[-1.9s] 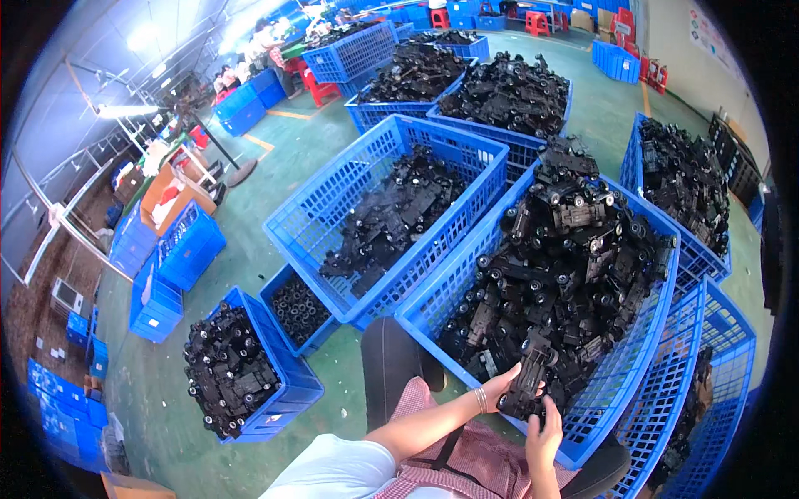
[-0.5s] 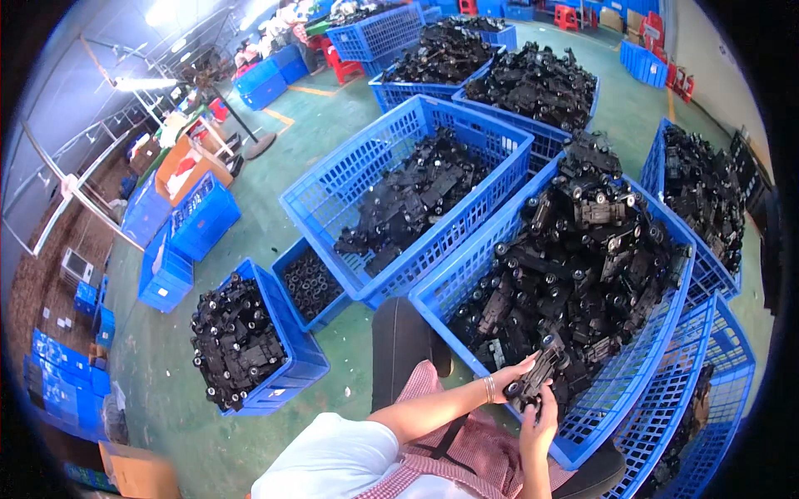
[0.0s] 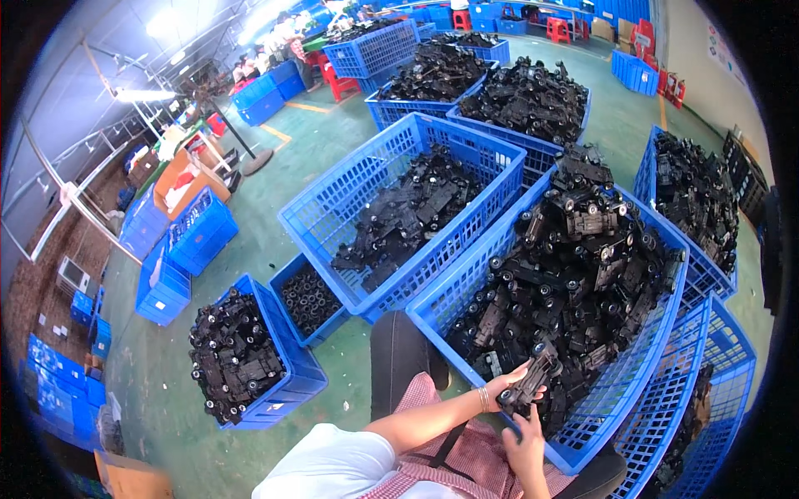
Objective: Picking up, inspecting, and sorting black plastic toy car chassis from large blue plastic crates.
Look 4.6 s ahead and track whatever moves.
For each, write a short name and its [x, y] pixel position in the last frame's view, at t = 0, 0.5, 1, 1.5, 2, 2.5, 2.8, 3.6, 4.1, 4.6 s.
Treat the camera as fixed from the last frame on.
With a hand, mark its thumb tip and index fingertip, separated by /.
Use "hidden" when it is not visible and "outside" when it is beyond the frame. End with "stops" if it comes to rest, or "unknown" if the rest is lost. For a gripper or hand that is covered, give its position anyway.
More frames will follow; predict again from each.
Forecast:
left hand: [525, 369]/[537, 359] [522, 355]/[538, 356] [525, 363]/[541, 366] [527, 355]/[547, 366] [527, 358]/[544, 366] [534, 372]/[547, 368] [531, 371]/[541, 365] [537, 369]/[551, 371] [527, 366]/[540, 373] [530, 366]/[541, 369]
right hand: [517, 428]/[529, 410] [559, 388]/[562, 378] [570, 379]/[580, 363] [532, 418]/[540, 407] [518, 419]/[533, 405] [566, 374]/[584, 366] [563, 369]/[577, 362] [574, 375]/[574, 369] [565, 374]/[581, 366] [562, 381]/[572, 372]

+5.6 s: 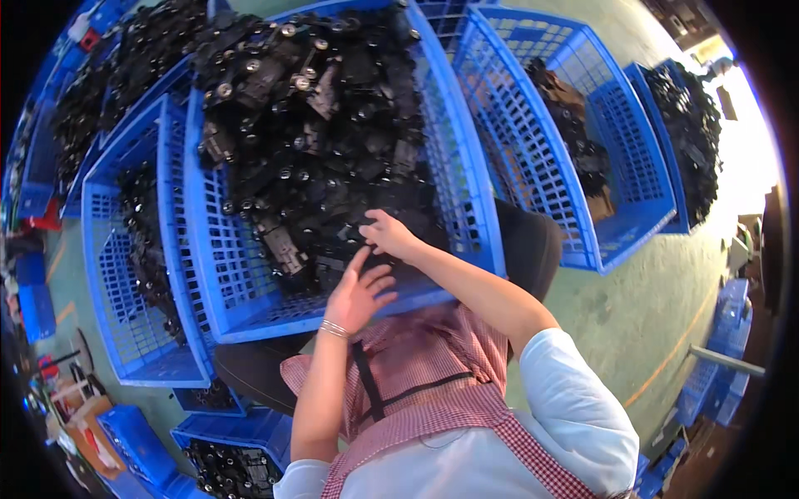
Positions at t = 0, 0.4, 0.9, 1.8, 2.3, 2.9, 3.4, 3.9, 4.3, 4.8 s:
black toy car chassis: hidden hidden [395, 160] [353, 266] [354, 269] [359, 275] [364, 279] [365, 278] [361, 273] [353, 269]
left hand: [347, 270]/[363, 249] [364, 279]/[386, 258] [366, 263]/[381, 244] [320, 262]/[366, 250] [321, 264]/[369, 256] [324, 261]/[375, 252] [327, 262]/[379, 260] [330, 263]/[382, 263] [324, 259]/[375, 252] [316, 257]/[367, 246]
right hand: [362, 229]/[367, 215] [386, 124]/[380, 110] [404, 157]/[409, 152] [406, 300]/[391, 283] [407, 282]/[395, 278] [390, 249]/[379, 227] [406, 271]/[385, 254] [396, 261]/[381, 239] [405, 293]/[388, 273] [411, 320]/[395, 308]

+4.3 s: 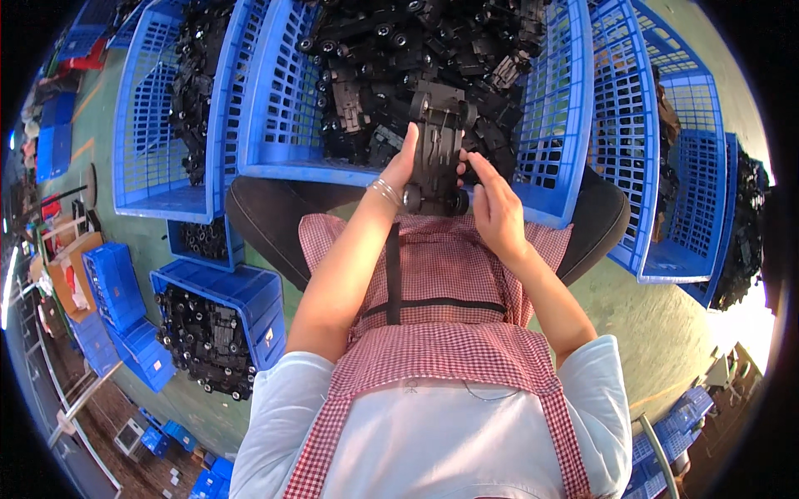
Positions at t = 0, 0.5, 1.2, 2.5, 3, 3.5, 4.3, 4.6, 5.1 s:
black toy car chassis: [438, 150] [431, 143] [452, 157] [446, 202] [446, 206] [433, 205] [427, 213] [437, 206] [433, 209]
left hand: [407, 118]/[461, 136] [397, 114]/[455, 127] [410, 116]/[417, 108] [419, 182]/[410, 159] [420, 183]/[397, 171] [409, 181]/[399, 159] [400, 196]/[398, 189] [406, 188]/[399, 165] [412, 185]/[397, 166]
right hand: [482, 187]/[477, 157] [476, 217]/[468, 196] [457, 173]/[452, 164] [460, 199]/[447, 191] [459, 199]/[443, 196] [450, 198]/[435, 191] [440, 206]/[418, 207] [449, 198]/[436, 193] [447, 200]/[433, 195]

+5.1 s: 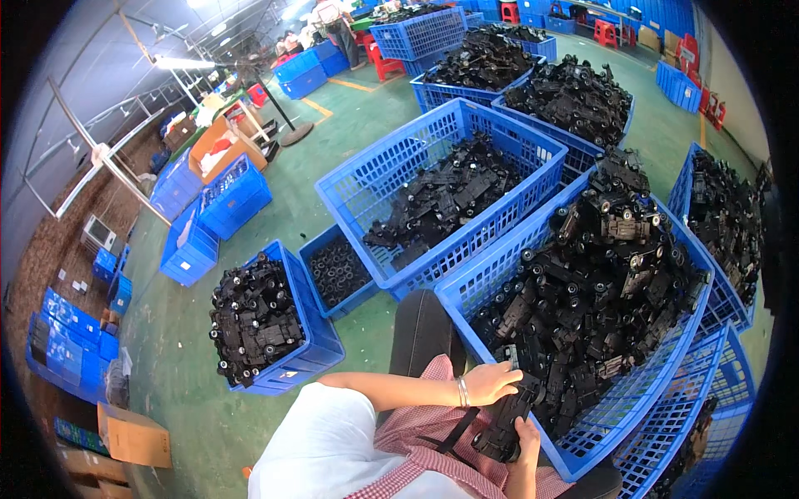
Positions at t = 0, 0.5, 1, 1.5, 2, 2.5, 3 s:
left hand: [513, 393]/[516, 376] [520, 390]/[524, 375] [520, 377]/[509, 375] [518, 380]/[516, 367] [519, 380]/[517, 365] [518, 374]/[511, 368] [518, 373]/[512, 370]

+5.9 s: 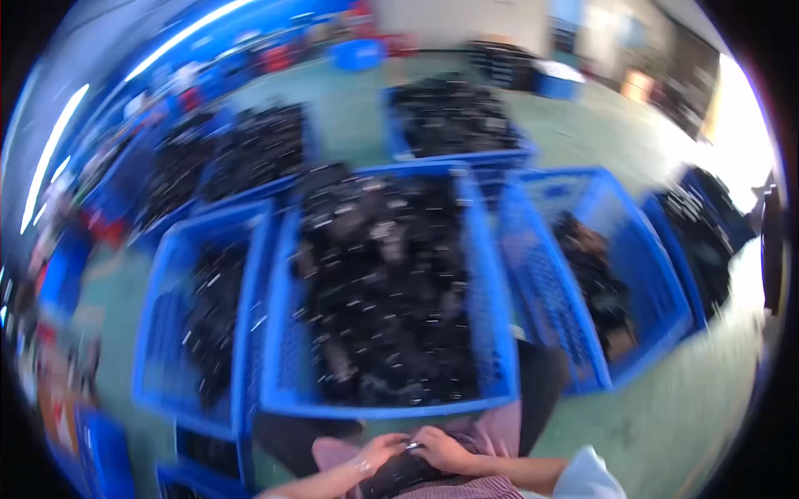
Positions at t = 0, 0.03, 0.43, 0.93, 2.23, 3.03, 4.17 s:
left hand: [409, 446]/[413, 440] [409, 446]/[413, 439] [410, 447]/[419, 439] [415, 460]/[416, 435] [393, 455]/[394, 444] [395, 456]/[394, 441] [400, 458]/[399, 443]
right hand: [410, 455]/[409, 450] [413, 453]/[412, 448] [418, 450]/[420, 446] [416, 449]/[418, 444] [396, 453]/[396, 447] [394, 459]/[394, 454] [393, 456]/[403, 451]

